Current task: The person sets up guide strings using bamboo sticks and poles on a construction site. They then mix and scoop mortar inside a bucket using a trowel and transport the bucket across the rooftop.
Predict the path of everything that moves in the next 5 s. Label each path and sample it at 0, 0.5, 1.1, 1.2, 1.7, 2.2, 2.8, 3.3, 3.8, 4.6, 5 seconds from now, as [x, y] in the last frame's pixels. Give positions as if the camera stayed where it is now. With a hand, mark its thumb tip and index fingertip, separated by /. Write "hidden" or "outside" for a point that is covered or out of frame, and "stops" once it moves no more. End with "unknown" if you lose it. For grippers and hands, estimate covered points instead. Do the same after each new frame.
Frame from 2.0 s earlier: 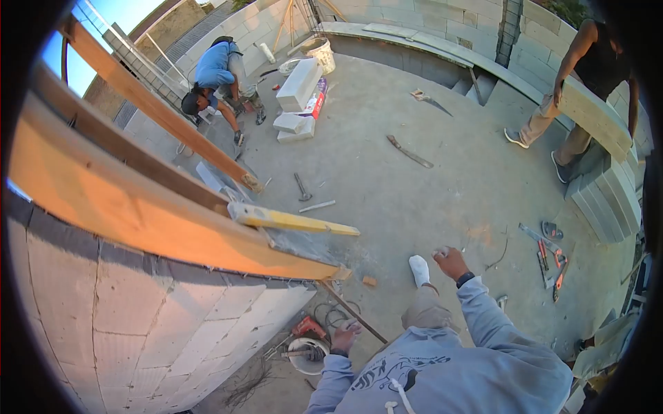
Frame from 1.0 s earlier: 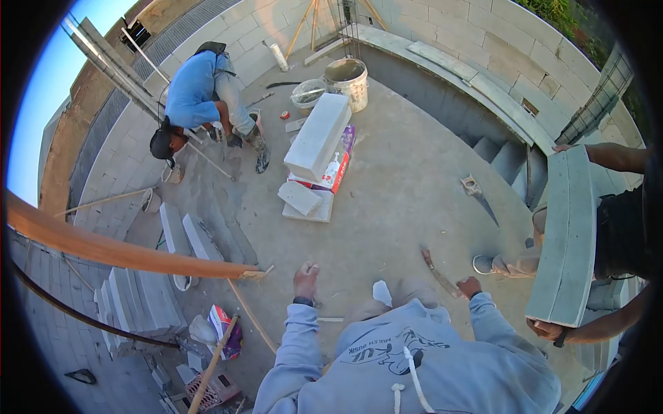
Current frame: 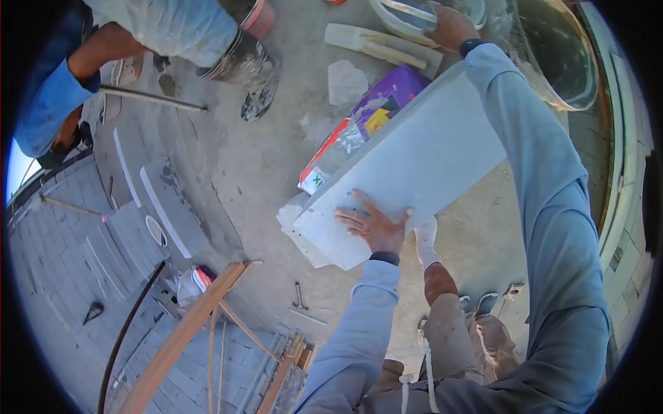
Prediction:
white plastic bucket with handle: [427, 14] outside [344, 313] [326, 367] outside outside outside outside outside outside outside
left hand: [412, 210]/[351, 196] [410, 212]/[351, 194] [310, 360]/[312, 353] [336, 361]/[339, 356] [351, 384]/[351, 378] outside/[371, 410] [384, 413]/[388, 409] outside outside outside outside
right hand: [428, 29]/[436, 10] outside unknown

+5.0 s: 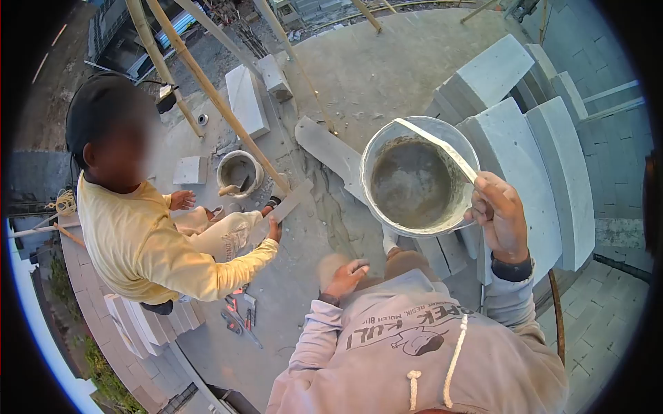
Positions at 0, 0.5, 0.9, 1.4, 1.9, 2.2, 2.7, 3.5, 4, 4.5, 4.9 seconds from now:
white plastic bucket with handle: [420, 178] [415, 128] [394, 79] outside outside outside outside outside outside [520, 8] [525, 25]
left hand: [362, 269]/[363, 264] [353, 237]/[351, 233] [322, 214]/[320, 212] [320, 164]/[318, 164] [319, 54]/[319, 59] [350, 21]/[348, 28] outside outside outside outside [517, 21]/[515, 25]
right hand: [485, 178]/[469, 184] [472, 93]/[458, 103] [472, 28]/[456, 40] outside outside outside outside outside [523, 5]/[525, 13] [537, 22]/[539, 27] [540, 29]/[542, 31]

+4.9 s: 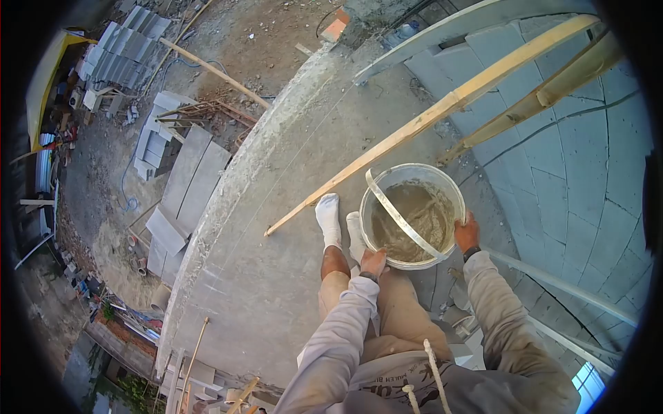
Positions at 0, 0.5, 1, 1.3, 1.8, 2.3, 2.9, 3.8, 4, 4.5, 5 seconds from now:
white plastic bucket with handle: [412, 216] [401, 139] [392, 136] [377, 136] [377, 148] [371, 135] [369, 139] [364, 237] [336, 261] [264, 302] [256, 304]
left hand: [385, 249]/[379, 250] [375, 200]/[369, 198] [335, 259]/[335, 258] [336, 258]/[334, 257] [343, 265]/[340, 262] [349, 274]/[346, 271] [351, 277]/[348, 274] [328, 330]/[325, 326] [301, 342]/[301, 337] [305, 363]/[305, 358] [304, 361]/[305, 356]
right hand: [457, 221]/[465, 208] [445, 145]/[446, 139] [431, 120]/[432, 114] [412, 118]/[416, 110] [407, 124]/[411, 114] [390, 108]/[391, 95] [400, 112]/[399, 99] [396, 220]/[390, 194] [359, 247]/[353, 223] [258, 288]/[262, 277] [255, 298]/[261, 287]

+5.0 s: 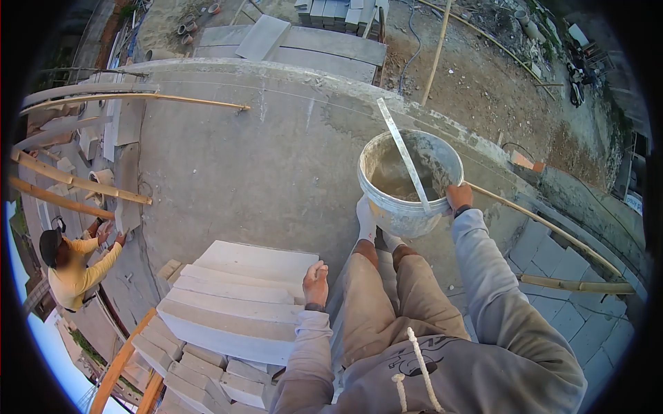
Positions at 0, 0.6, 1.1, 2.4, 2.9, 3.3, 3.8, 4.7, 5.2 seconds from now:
white plastic bucket with handle: [410, 181] [387, 169] [326, 147] [216, 108] [221, 150] [165, 166] [136, 134] stops
left hand: [323, 267]/[322, 262] [349, 178]/[341, 178] [286, 161]/[275, 149] [199, 147]/[199, 140] [199, 180]/[198, 169] [149, 175]/[155, 173] [120, 140]/[125, 138] [129, 144]/[136, 144] [124, 151]/[130, 148]
right hand: [450, 185]/[450, 186] [431, 159]/[437, 162] [380, 151]/[388, 148] [234, 84]/[261, 77] [244, 143]/[267, 138] [177, 144]/[188, 151] [147, 110]/[156, 117] [139, 109]/[149, 113] [137, 125]/[148, 126]

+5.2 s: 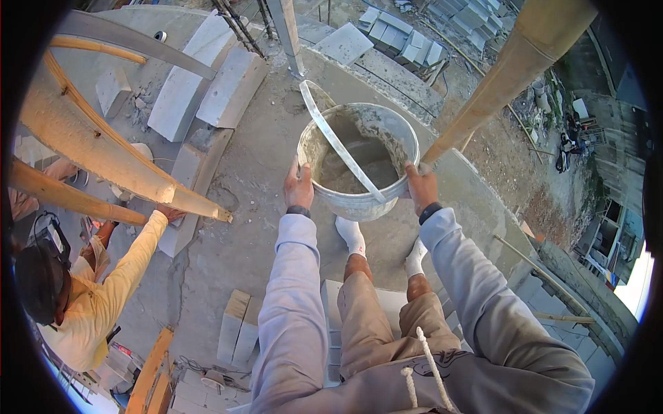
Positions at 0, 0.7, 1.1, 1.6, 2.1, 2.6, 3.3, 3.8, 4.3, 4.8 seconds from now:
white plastic bucket with handle: [357, 158] [418, 243] [462, 263] [503, 304] [518, 316] [519, 341] [508, 397] outside [427, 302] [356, 256]
left hand: [306, 165]/[297, 159] [411, 273]/[401, 265] [489, 296]/[483, 286] [530, 319]/[525, 317] [538, 317]/[536, 312] [545, 308]/[543, 304] [519, 335]/[516, 332] [514, 326]/[511, 321] [506, 339]/[504, 336] [524, 323]/[523, 317]
right hand: [409, 163]/[408, 169] [473, 289]/[472, 283] [489, 321]/[481, 319] [514, 353]/[507, 353] [555, 351]/[548, 347] [543, 360]/[541, 360] outside/[524, 413] unknown

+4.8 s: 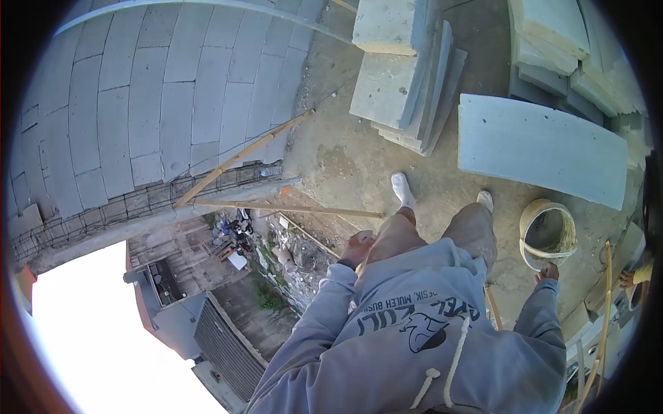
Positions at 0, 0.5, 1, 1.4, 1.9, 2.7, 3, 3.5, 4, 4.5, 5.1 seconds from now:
clear plastic water bottle: hidden hidden hidden [270, 172] [270, 172] [273, 168] [271, 172] [261, 176] [253, 174] [271, 170] [320, 222]
left hand: [372, 238]/[373, 236] [348, 224]/[354, 223] [334, 263]/[337, 260] [334, 178]/[348, 185] [338, 169]/[342, 171] [341, 164]/[343, 164] [339, 165]/[341, 164] [338, 170]/[342, 168] [341, 169]/[347, 167] [344, 176]/[352, 175] [374, 214]/[380, 208]
right hand: [550, 260]/[547, 264] [452, 169]/[455, 168] [275, 165]/[277, 158] [262, 170]/[262, 167] [256, 175]/[255, 173] [263, 166]/[262, 162] [263, 169]/[262, 165] [253, 176]/[250, 171] [250, 171]/[247, 166] [263, 165]/[261, 161] [305, 223]/[302, 223]

